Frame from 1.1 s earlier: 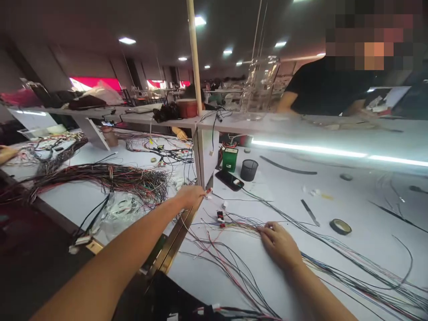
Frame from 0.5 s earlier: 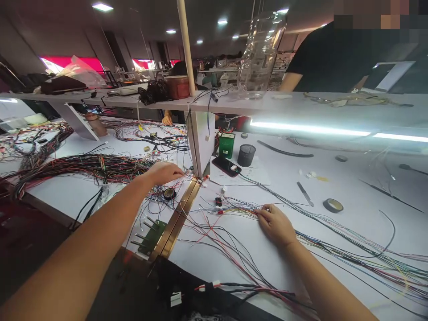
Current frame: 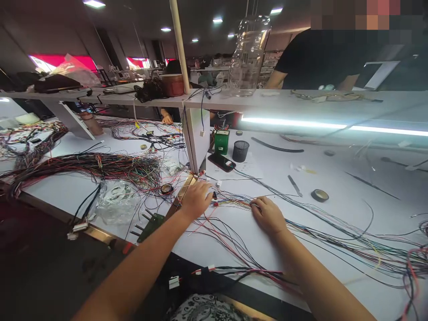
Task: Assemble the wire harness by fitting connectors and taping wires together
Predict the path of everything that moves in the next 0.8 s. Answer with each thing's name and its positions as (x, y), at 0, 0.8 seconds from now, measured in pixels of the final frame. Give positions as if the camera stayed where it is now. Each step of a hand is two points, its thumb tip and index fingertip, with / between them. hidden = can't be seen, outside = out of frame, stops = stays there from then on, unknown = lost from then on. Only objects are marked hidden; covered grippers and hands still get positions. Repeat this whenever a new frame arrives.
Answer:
left hand: (211, 194)/(214, 187) (219, 191)/(220, 192)

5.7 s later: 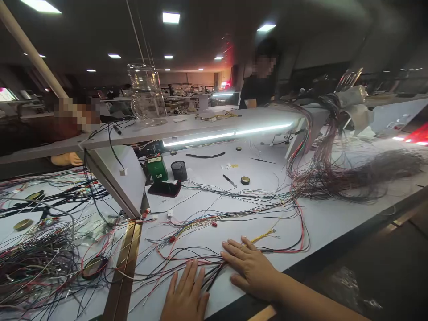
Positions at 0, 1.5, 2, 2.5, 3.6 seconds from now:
black, red and yellow wire harness with white connectors: (224, 260) (228, 274) (230, 281) (235, 282) (229, 282)
left hand: (202, 294)/(206, 270) (212, 282)/(213, 271) (180, 276)/(172, 284) (156, 256)/(151, 258) (176, 229)/(178, 237)

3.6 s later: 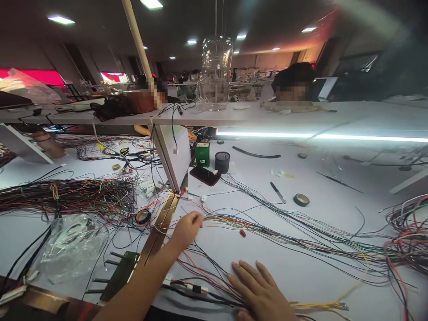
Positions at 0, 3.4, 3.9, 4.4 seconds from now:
black, red and yellow wire harness with white connectors: (247, 306) (244, 295) (254, 286) (247, 290)
left hand: (206, 218)/(205, 226) (155, 299)/(161, 288) (215, 288)/(219, 269) (227, 294)/(219, 289)

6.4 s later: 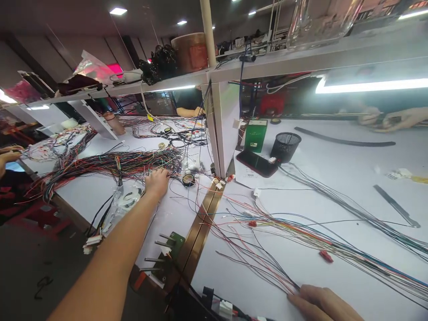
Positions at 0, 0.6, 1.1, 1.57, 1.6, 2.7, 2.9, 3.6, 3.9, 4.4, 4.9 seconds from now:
multicolored thin wire bundle with red connectors: (344, 251) (344, 251) (344, 251) (343, 250) (344, 251) (361, 252) stops
left hand: (170, 179)/(169, 174) (276, 309)/(282, 273) outside/(317, 295) (317, 263)/(305, 235) (308, 255)/(300, 232) (253, 202)/(252, 187) (321, 303)/(315, 263) outside/(328, 302) outside/(327, 295) outside/(325, 292) (259, 242)/(260, 247)

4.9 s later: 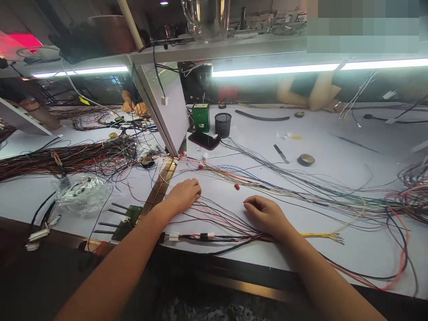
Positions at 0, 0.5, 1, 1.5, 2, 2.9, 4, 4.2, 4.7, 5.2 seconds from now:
left hand: (198, 193)/(200, 197) (217, 181)/(212, 167) (263, 239)/(269, 232) (258, 235)/(259, 233) (259, 229)/(258, 234) (258, 229)/(256, 235) (266, 254)/(272, 251) (265, 249)/(272, 246) (252, 221)/(254, 221) (255, 228)/(259, 216)
right hand: (246, 206)/(244, 206) (251, 209)/(248, 216) (252, 204)/(249, 209) (243, 204)/(245, 208) (246, 200)/(245, 204) (247, 201)/(245, 205) (244, 196)/(246, 201) (242, 204)/(245, 207) (255, 197)/(253, 202) (252, 200)/(251, 202)

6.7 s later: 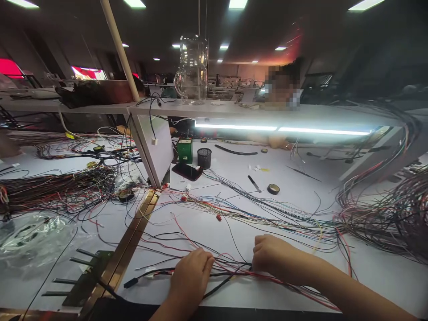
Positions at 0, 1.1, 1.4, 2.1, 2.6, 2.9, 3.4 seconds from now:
black, red and yellow wire harness with white connectors: (242, 267) (233, 274) (234, 274) (236, 274) (238, 275) stops
right hand: (261, 266)/(259, 277) (234, 278)/(219, 247) (239, 276)/(222, 250) (246, 287)/(231, 284) (259, 291)/(252, 295) (282, 307)/(275, 313) (272, 320)/outside

